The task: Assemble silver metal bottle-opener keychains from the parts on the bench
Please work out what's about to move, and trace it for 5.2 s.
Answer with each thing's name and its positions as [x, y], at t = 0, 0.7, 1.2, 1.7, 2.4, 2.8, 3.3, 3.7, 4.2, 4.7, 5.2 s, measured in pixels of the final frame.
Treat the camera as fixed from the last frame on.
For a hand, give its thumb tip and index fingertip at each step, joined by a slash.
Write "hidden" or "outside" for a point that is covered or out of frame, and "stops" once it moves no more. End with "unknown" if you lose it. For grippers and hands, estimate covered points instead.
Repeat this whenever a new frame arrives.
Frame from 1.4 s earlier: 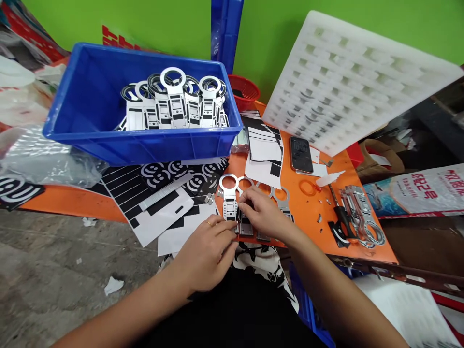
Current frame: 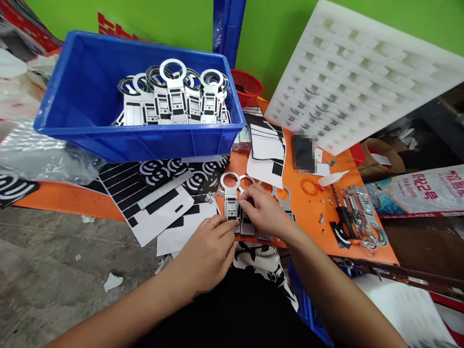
small black adhesive strip: hidden hidden hidden hidden hidden hidden hidden [229, 238] [225, 256] [230, 211] [225, 213]
left hand: [237, 240]/[240, 241] [237, 241]/[241, 242] [237, 241]/[238, 244] [236, 241]/[237, 242] [235, 241]/[237, 242] [236, 239]/[239, 236] [230, 242]/[237, 242] [229, 250]/[242, 246] [220, 270]/[243, 265] [208, 232]/[222, 215] [223, 238]/[230, 225]
right hand: [242, 199]/[244, 205] [241, 199]/[244, 205] [241, 199]/[242, 206] [242, 199]/[242, 204] [246, 195]/[242, 195] [254, 211]/[238, 204] [257, 213]/[239, 202] [252, 231]/[239, 227] [236, 243]/[224, 241] [237, 201]/[236, 209] [228, 200]/[231, 206]

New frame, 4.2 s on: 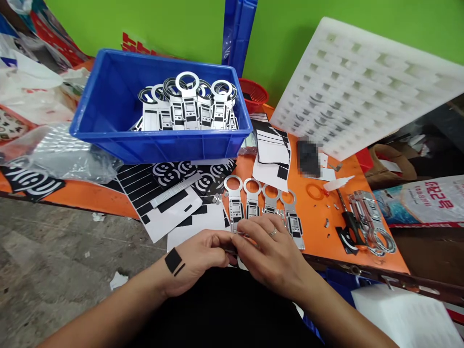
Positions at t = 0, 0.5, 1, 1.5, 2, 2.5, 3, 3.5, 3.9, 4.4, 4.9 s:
silver ring-top metal opener: [292, 218] [292, 218] [292, 218] [292, 218] [292, 218] [292, 218] [292, 218] [292, 218] [292, 218] [292, 216] [316, 229]
small black adhesive strip: [232, 252] [237, 211] [232, 213] [231, 214] [232, 212] [232, 211] [231, 209] [231, 209] [231, 209] hidden hidden
left hand: [228, 266]/[250, 261] [216, 230]/[230, 215] [230, 237]/[236, 225] [231, 241]/[236, 225] [232, 240]/[237, 226] [232, 240]/[237, 226] [228, 240]/[235, 224] [239, 220]/[241, 219] [241, 227]/[238, 237] [244, 236]/[243, 229] [323, 266]/[317, 254]
right hand: [243, 241]/[232, 239] [244, 202]/[243, 209] [235, 201]/[237, 207] [233, 201]/[236, 207] [232, 200]/[234, 206] [236, 198]/[234, 195] [277, 206]/[258, 189] [300, 236]/[292, 224] [305, 247]/[297, 239] [294, 235]/[305, 222] [319, 252]/[332, 238]

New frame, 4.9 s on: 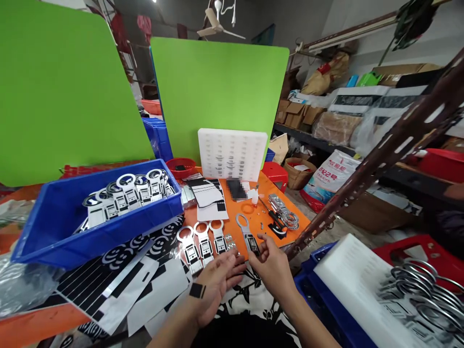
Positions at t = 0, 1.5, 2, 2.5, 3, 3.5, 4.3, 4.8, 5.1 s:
silver ring-top metal opener: [248, 236] [219, 244] [216, 238] [196, 254] [207, 275] [208, 274] [208, 272] [206, 271] [203, 272]
left hand: [236, 254]/[241, 251] [209, 248]/[208, 247] [205, 246]/[203, 245] [196, 254]/[198, 264] [201, 280]/[207, 279] [202, 281]/[207, 281] [201, 283]/[208, 281] [199, 281]/[207, 280] [198, 281]/[204, 280]
right hand: [252, 250]/[256, 236] [226, 252]/[231, 227] [187, 291]/[180, 292] [216, 262]/[220, 271] [206, 270]/[212, 273] [207, 268]/[209, 274] [213, 267]/[208, 272] [206, 264]/[207, 270] [204, 266]/[205, 269]

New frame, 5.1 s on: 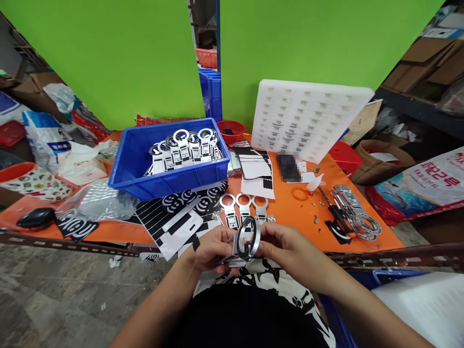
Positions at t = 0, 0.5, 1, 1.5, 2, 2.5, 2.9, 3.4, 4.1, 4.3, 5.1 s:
silver ring-top metal opener: [244, 244] [246, 248] [245, 249] [249, 223] [255, 225] [247, 216] [264, 215] [265, 216] [264, 218] [265, 219] [260, 218]
left hand: [241, 253]/[246, 253] [242, 256]/[248, 256] [242, 256]/[245, 255] [247, 229]/[248, 232] [251, 219]/[251, 231] [246, 210]/[258, 216] [262, 208]/[277, 213] [262, 208]/[278, 213] [261, 209]/[278, 215] [260, 210]/[279, 216] [255, 210]/[275, 216]
right hand: [251, 243]/[250, 246] [249, 250]/[250, 255] [247, 250]/[250, 256] [247, 236]/[248, 234] [251, 219]/[259, 232] [281, 231]/[278, 230] [286, 235]/[282, 234] [285, 232]/[285, 233] [278, 233]/[283, 241] [265, 234]/[271, 243] [260, 235]/[263, 242]

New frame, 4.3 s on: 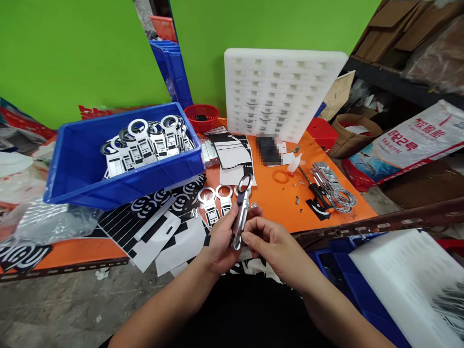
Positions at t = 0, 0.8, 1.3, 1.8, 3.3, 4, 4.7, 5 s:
left hand: [237, 203]/[257, 207] [232, 205]/[253, 208] [230, 204]/[252, 207] [229, 203]/[250, 207] [234, 202]/[246, 203] [230, 204]/[246, 213] [242, 213]/[243, 196] [243, 213]/[243, 197]
right hand: [239, 232]/[247, 240] [236, 233]/[240, 239] [238, 231]/[239, 237] [239, 229]/[242, 232] [264, 224]/[264, 228] [257, 233]/[263, 239] [244, 235]/[247, 239] [241, 235]/[245, 241]

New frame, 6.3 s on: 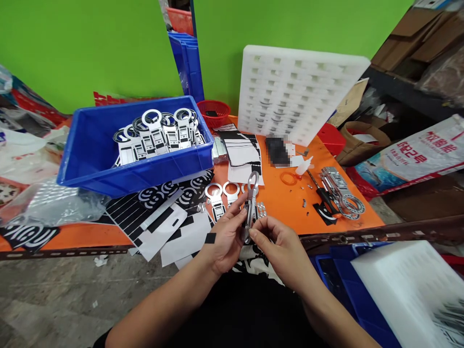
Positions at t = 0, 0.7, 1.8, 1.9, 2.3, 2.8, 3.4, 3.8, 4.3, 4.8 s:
silver ring-top metal opener: [251, 208] [251, 208] [250, 207] [249, 206] [245, 204] [241, 205] [245, 204] [241, 205] [246, 206] [245, 203]
right hand: [250, 229]/[254, 235] [250, 229]/[253, 235] [249, 227]/[251, 232] [249, 227]/[251, 232] [247, 225]/[252, 223] [247, 228]/[244, 222] [246, 231]/[252, 226] [246, 234]/[248, 225] [255, 229]/[254, 221] [254, 228]/[247, 217]

